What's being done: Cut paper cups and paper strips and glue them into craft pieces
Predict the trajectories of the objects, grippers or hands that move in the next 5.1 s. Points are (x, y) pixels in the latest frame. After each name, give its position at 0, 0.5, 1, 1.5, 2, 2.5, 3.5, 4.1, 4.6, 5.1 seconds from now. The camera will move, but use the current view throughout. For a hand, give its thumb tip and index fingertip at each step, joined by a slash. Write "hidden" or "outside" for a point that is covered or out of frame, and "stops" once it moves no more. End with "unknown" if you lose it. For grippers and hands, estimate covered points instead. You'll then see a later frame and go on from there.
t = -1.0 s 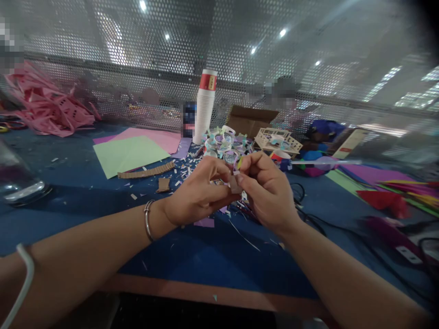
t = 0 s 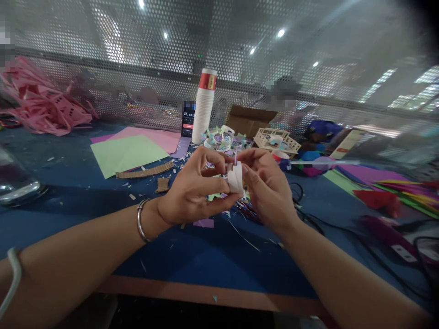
white paper cup base with purple paper strip: (235, 177) (229, 172) (222, 168) (228, 165) (228, 166) (226, 170) (227, 175) (229, 174) (227, 174) (224, 170)
left hand: (238, 196)/(230, 197) (232, 178)/(223, 166) (226, 172)/(212, 173) (232, 177)/(221, 174) (229, 183)/(222, 170) (232, 185)/(227, 162) (229, 192)/(235, 163) (233, 192)/(238, 157) (229, 190)/(240, 160) (231, 190)/(230, 158)
right hand: (240, 165)/(240, 159) (234, 166)/(236, 162) (231, 173)/(232, 165) (236, 169)/(236, 170) (231, 175)/(233, 177) (232, 174)/(235, 180) (232, 176)/(234, 182) (235, 174)/(238, 180) (231, 178)/(236, 184) (240, 164)/(240, 165)

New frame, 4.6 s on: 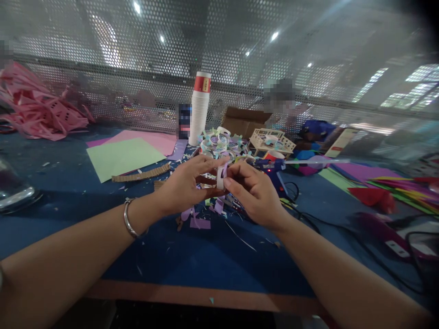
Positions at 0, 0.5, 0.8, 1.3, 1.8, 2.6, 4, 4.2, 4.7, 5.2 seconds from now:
white paper cup base with purple paper strip: (222, 175) (219, 172) (218, 169) (217, 169) (213, 169) (217, 168) (216, 162) (217, 166) (221, 168) (226, 169)
left hand: (224, 191)/(234, 161) (226, 191)/(224, 159) (223, 184)/(223, 159) (224, 183)/(223, 160) (223, 184)/(220, 160) (221, 173)/(221, 160) (216, 174)/(202, 164) (211, 175)/(204, 166) (218, 186)/(217, 175) (223, 185)/(223, 185)
right hand: (225, 179)/(230, 185) (234, 165)/(234, 166) (228, 166)/(229, 166) (230, 165)/(231, 167) (223, 177)/(223, 179) (228, 174)/(226, 171) (231, 170)/(237, 169) (228, 167)/(229, 180) (231, 162)/(235, 173) (232, 164)/(236, 174)

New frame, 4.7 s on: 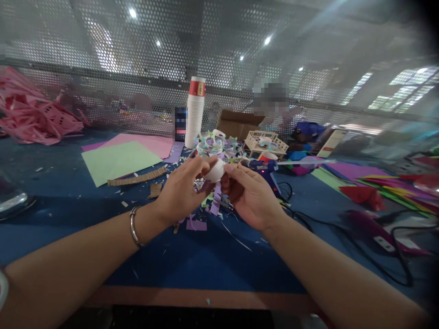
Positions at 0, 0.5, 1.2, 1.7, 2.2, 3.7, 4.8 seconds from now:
left hand: (213, 188)/(211, 177) (217, 187)/(217, 187) (214, 186)/(220, 186) (217, 187)/(216, 191) (208, 161)/(200, 166) (202, 156)/(209, 165) (216, 189)/(206, 162)
right hand: (224, 165)/(228, 174) (225, 166)/(229, 176) (225, 168)/(228, 175) (225, 170)/(225, 177) (228, 163)/(227, 167) (219, 177)/(218, 177) (222, 183)/(220, 185)

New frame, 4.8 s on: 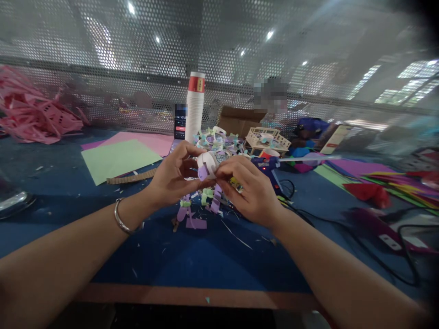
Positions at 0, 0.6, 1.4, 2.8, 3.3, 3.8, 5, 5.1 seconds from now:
white paper cup base with purple paper strip: (207, 166) (208, 168) (209, 167) (218, 171) (215, 173) stops
left hand: (216, 187)/(206, 159) (212, 188)/(205, 165) (220, 187)/(214, 158) (216, 181)/(220, 163) (213, 183)/(218, 166) (215, 185)/(217, 165) (214, 175)/(217, 164) (214, 174)/(216, 163)

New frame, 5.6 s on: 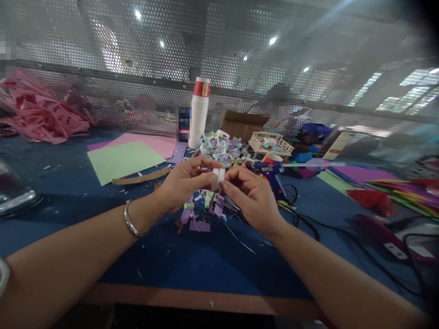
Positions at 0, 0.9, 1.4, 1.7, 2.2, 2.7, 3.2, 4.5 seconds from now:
left hand: (221, 177)/(222, 167) (222, 174)/(221, 165) (222, 178)/(228, 164) (221, 178)/(226, 165) (221, 178)/(223, 163) (223, 180)/(220, 164) (227, 186)/(225, 169) (225, 180)/(222, 169)
right hand: (222, 182)/(225, 188) (222, 182)/(225, 187) (224, 180)/(228, 186) (224, 181)/(228, 187) (224, 180)/(228, 185) (226, 180)/(229, 185) (228, 171)/(228, 180) (227, 173)/(229, 181)

